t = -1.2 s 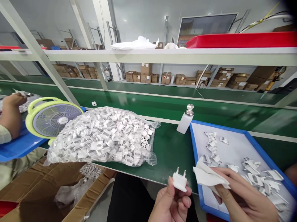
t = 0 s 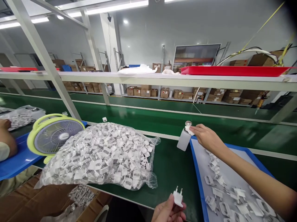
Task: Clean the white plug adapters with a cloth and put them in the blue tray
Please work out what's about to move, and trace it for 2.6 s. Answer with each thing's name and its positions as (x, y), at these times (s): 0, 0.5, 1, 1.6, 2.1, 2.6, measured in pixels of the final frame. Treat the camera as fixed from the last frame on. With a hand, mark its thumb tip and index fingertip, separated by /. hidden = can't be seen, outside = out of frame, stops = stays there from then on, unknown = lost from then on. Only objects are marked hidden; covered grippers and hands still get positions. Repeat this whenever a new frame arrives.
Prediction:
white plug adapter: (178, 198) (180, 199) (179, 201) (178, 201) (180, 202) (179, 204)
left hand: (175, 192)/(182, 203) (176, 192)/(187, 209) (176, 193)/(184, 208) (173, 194)/(184, 208) (175, 194)/(186, 211) (173, 196)/(185, 213)

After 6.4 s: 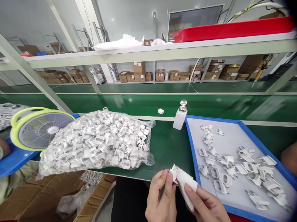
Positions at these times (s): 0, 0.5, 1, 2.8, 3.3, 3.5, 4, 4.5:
white cleaning cloth: hidden (187, 182) (191, 174) (229, 151) (185, 103) (183, 108) stops
white plug adapter: hidden hidden hidden hidden hidden (155, 137) (174, 166) (172, 166)
left hand: (172, 184)/(172, 176) (179, 179)/(175, 171) (169, 169)/(183, 177) (154, 133)/(152, 129) (154, 135)/(151, 129) (157, 140)/(157, 136) (167, 177)/(175, 164) (166, 175)/(173, 160)

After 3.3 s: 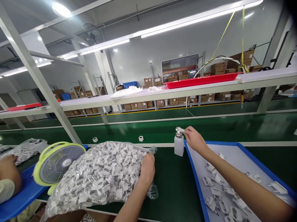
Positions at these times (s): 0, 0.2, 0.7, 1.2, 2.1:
white plug adapter: hidden (159, 165) (182, 200) (179, 201) (178, 201)
left hand: (157, 163)/(155, 157) (160, 168)/(160, 164) (176, 216)/(182, 197) (174, 214)/(179, 193) (175, 204)/(179, 192)
right hand: (182, 134)/(182, 132) (179, 139)/(179, 136) stops

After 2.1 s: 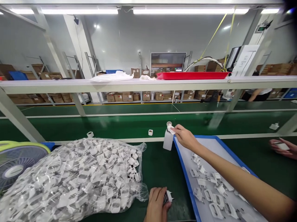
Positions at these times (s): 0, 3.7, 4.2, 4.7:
white cleaning cloth: (171, 129) hidden hidden (188, 218)
white plug adapter: (168, 197) (179, 209) (180, 207) (187, 215)
left hand: (165, 201)/(169, 187) (180, 212)/(185, 214) (179, 209)/(186, 214) (187, 221)/outside

